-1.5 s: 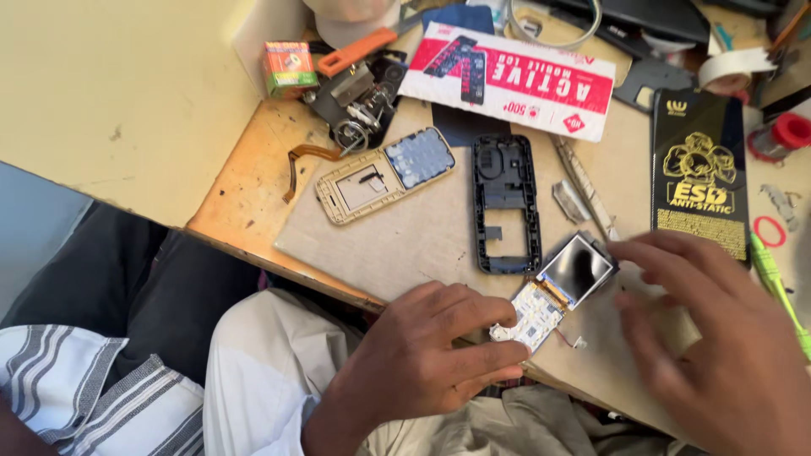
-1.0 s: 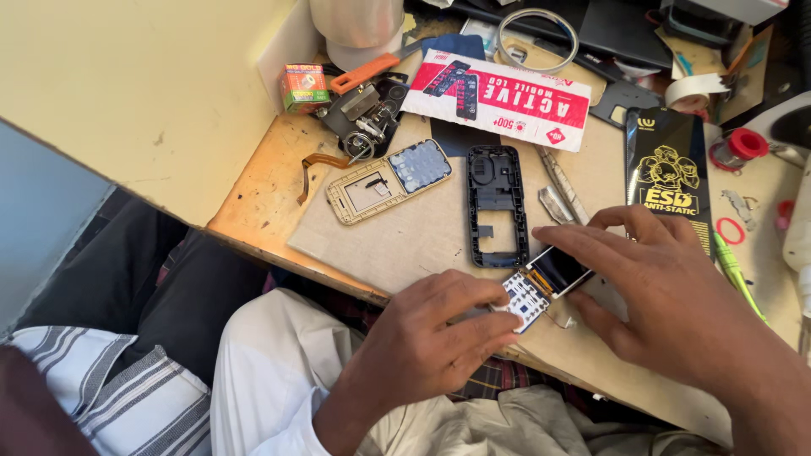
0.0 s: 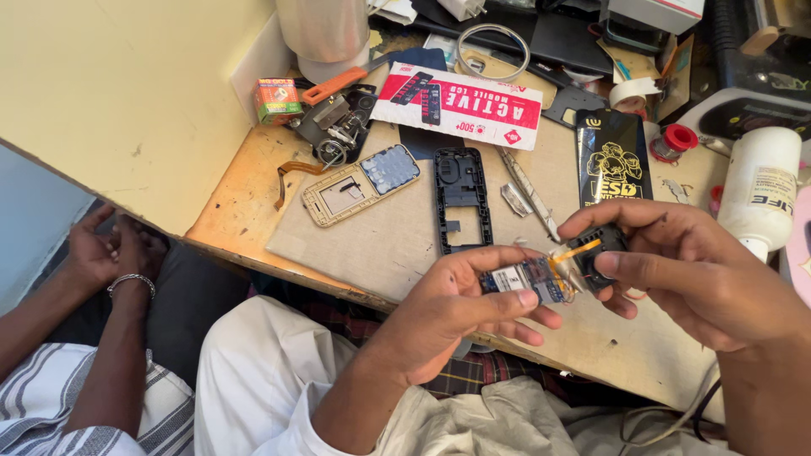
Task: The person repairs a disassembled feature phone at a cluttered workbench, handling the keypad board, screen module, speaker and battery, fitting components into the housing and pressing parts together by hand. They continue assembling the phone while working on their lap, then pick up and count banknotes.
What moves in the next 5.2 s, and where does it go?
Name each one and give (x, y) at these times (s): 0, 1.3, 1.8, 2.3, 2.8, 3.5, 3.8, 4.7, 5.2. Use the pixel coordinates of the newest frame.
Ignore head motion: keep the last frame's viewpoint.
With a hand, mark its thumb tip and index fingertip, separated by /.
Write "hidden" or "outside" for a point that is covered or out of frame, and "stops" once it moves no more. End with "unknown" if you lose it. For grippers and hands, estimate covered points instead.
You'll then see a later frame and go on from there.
phone circuit board with screen: (555, 274) (502, 314) (505, 316) (499, 314) (500, 311) (501, 318) stops
small round speaker: (606, 266) hidden hidden hidden (535, 302) (537, 304) (533, 307) stops
left hand: (527, 292)/(548, 267) (494, 323)/(499, 297) (491, 325)/(497, 311) (496, 316)/(490, 317) (489, 309)/(486, 307) (486, 310)/(485, 308) (489, 316)/(486, 310) (495, 325)/(483, 311) (497, 342)/(467, 315)
right hand: (605, 263)/(580, 235) (546, 321)/(529, 287) (529, 329)/(526, 296) (523, 335)/(526, 299) (526, 338)/(519, 318) (525, 346)/(525, 327) (530, 349)/(526, 330) outside (774, 211)/(720, 172)

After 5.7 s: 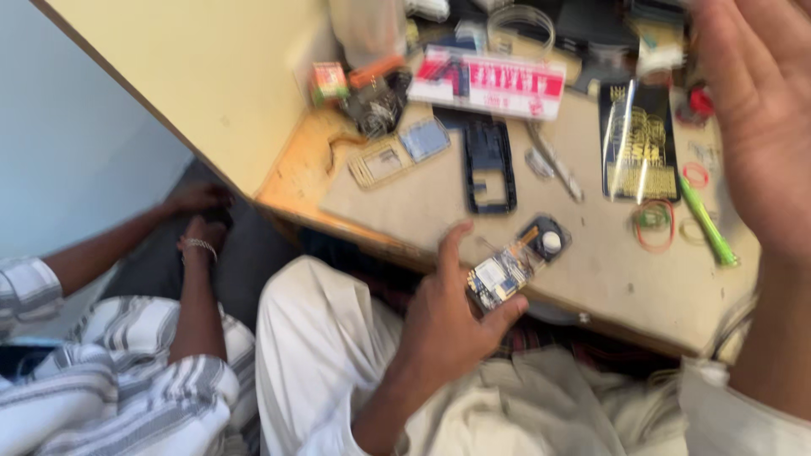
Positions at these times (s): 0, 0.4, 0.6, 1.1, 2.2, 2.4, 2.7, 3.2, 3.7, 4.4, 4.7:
phone circuit board with screen: (516, 263) (516, 263) (517, 261) (534, 262) (532, 294) (537, 326) (545, 341) (645, 236) (635, 225) (615, 212) (602, 209)
black phone housing: (488, 166) (488, 166) (488, 166) (488, 166) (488, 166) (488, 166) (488, 166) (491, 143) (541, 207) (544, 230) (540, 262)
small round speaker: (550, 241) (549, 239) (549, 239) (555, 233) (547, 261) (545, 284) (556, 296) (664, 195) (652, 184) (610, 169) (581, 167)
left hand: (519, 304)/(465, 225) (514, 309)/(459, 225) (507, 308)/(466, 229) (503, 311)/(520, 269) (530, 341)/(530, 328) (533, 372)/(536, 366) (541, 390)/(542, 375) (511, 162)/(467, 143) (542, 203)/(503, 160) (553, 231)/(538, 201) (574, 194)/(559, 150)
right hand: (785, 60)/(730, 17) (634, 243)/outside (665, 315)/outside (668, 225)/(643, 179) (604, 315)/(531, 289) (602, 329)/(529, 291) (605, 317)/(527, 281) (738, 222)/(640, 177) (694, 204)/(644, 169) (649, 179)/(604, 175) (626, 170)/(586, 162)

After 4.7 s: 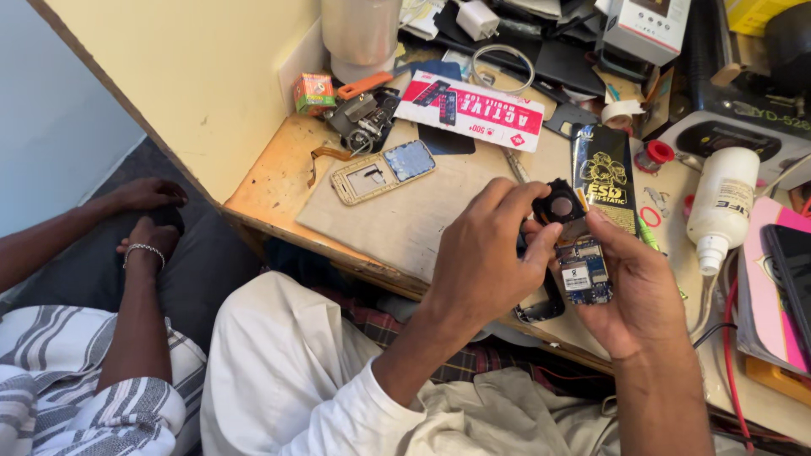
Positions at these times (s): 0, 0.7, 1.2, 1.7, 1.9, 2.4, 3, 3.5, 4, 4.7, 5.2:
phone circuit board with screen: (578, 248) (560, 269) (559, 279) (557, 286) (562, 277) (547, 296) (507, 270) (533, 264) (539, 277) (554, 303) (550, 295)
small round speaker: (560, 206) (548, 221) (544, 224) (543, 228) (550, 230) (545, 253) (511, 231) (549, 227) (556, 235) (563, 257) (562, 270)
left hand: (555, 233)/(544, 190) (551, 246)/(539, 203) (552, 244)/(534, 202) (555, 247)/(535, 206) (556, 248)/(534, 205) (499, 233)/(541, 229) (462, 227)/(514, 220) (513, 250)/(533, 240) (519, 256)/(536, 249) (537, 266)/(555, 262) (548, 280)/(559, 263)
right hand: (599, 213)/(562, 201) (580, 221)/(551, 212) (572, 227)/(537, 213) (569, 230)/(533, 214) (583, 233)/(546, 219) (575, 255)/(548, 249) (540, 231)/(519, 225) (578, 237)/(558, 230) (587, 245)/(563, 239) (589, 267)/(572, 260) (561, 301)/(573, 243)

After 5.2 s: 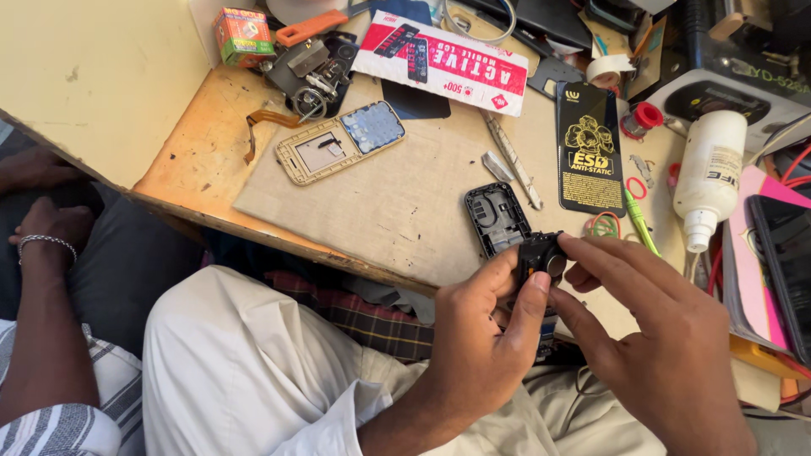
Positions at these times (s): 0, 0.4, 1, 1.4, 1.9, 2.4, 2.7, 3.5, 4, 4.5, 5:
phone circuit board with screen: (542, 291) (535, 289) (536, 288) (530, 278) (532, 281) (533, 276) (530, 284) (531, 292) (540, 302) (541, 303) (548, 307)
small round speaker: (555, 263) (548, 263) (549, 269) (542, 258) (547, 266) (552, 262) (550, 263) (553, 271) (565, 290) (576, 309) (557, 285)
left hand: (541, 277)/(550, 254) (537, 274)/(543, 257) (535, 280)/(542, 250) (528, 271)/(531, 237) (533, 277)/(533, 240) (532, 277)/(536, 238) (528, 271)/(532, 236) (524, 266)/(535, 243) (532, 275)/(545, 256) stops
right hand: (553, 297)/(568, 234) (547, 294)/(565, 243) (544, 299)/(563, 240) (541, 287)/(554, 235) (538, 289)/(564, 245) (541, 287)/(570, 236) (537, 285)/(566, 235) (536, 287)/(581, 247) (571, 307)/(596, 271) (584, 326)/(608, 302) (576, 295)/(598, 250)

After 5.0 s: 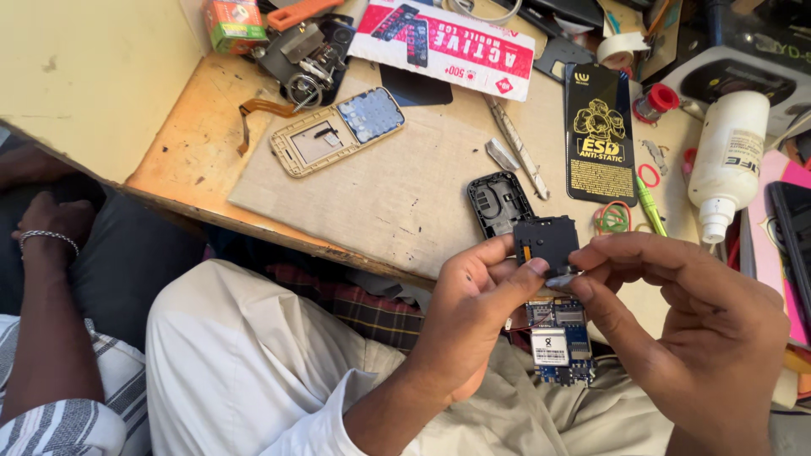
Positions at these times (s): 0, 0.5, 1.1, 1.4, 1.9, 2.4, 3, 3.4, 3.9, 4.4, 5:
phone circuit board with screen: (554, 301) (585, 256) (658, 222) (652, 217) (626, 234) (597, 239) (540, 194) (539, 192) (548, 187) (558, 204) (561, 212)
small round speaker: (564, 279) (603, 218) (695, 215) (675, 242) (633, 226) (562, 226) (489, 188) (488, 193) (493, 181) (503, 193) (504, 207)
left hand: (541, 266)/(557, 248) (582, 227)/(596, 207) (694, 199)/(668, 138) (666, 259)/(696, 194) (620, 244)/(644, 201) (551, 227)/(580, 201) (471, 190)/(497, 171) (482, 214)/(500, 183) (488, 194)/(509, 180) (488, 201)/(520, 199) (501, 227)/(504, 193)
right hand: (584, 289)/(607, 242) (654, 235)/(613, 215) (706, 221)/(676, 185) (687, 223)/(656, 196) (669, 218)/(636, 192) (630, 216)/(606, 190) (520, 197)/(544, 154) (529, 188)/(547, 149) (541, 181)/(561, 147) (549, 198)/(574, 164) (544, 208)/(577, 171)

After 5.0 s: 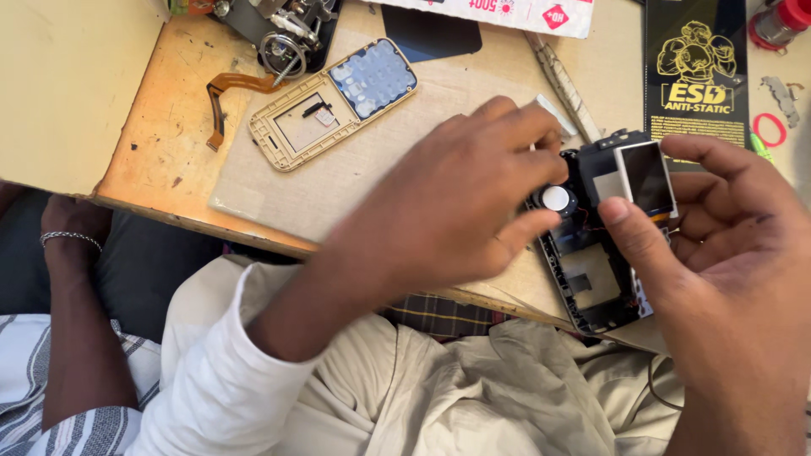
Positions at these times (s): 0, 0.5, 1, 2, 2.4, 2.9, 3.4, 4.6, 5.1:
phone circuit board with screen: (640, 203) (638, 190) (632, 169) (622, 182) (628, 180) (632, 179) (637, 177) (633, 185) (632, 186)
black phone housing: (588, 260) (583, 249) (588, 238) stops
small round speaker: (555, 199) (564, 197) hidden hidden (533, 214) (540, 216) (533, 221) (538, 224) (544, 224)
left hand: (551, 226)/(555, 178) (559, 221)/(551, 186) (514, 224)/(521, 204) (531, 224)/(553, 202) (527, 234)/(550, 206) (540, 235)/(559, 204) (532, 239)/(552, 212) (506, 261)/(555, 224) (512, 259)/(546, 230)
right hand: (615, 199)/(667, 141) (616, 189)/(668, 131) (603, 176)/(655, 111) (590, 198)/(644, 126) (595, 193)/(654, 134) (594, 192)/(663, 129) (597, 192)/(668, 126) (600, 199)/(667, 124) (598, 204)/(665, 127)

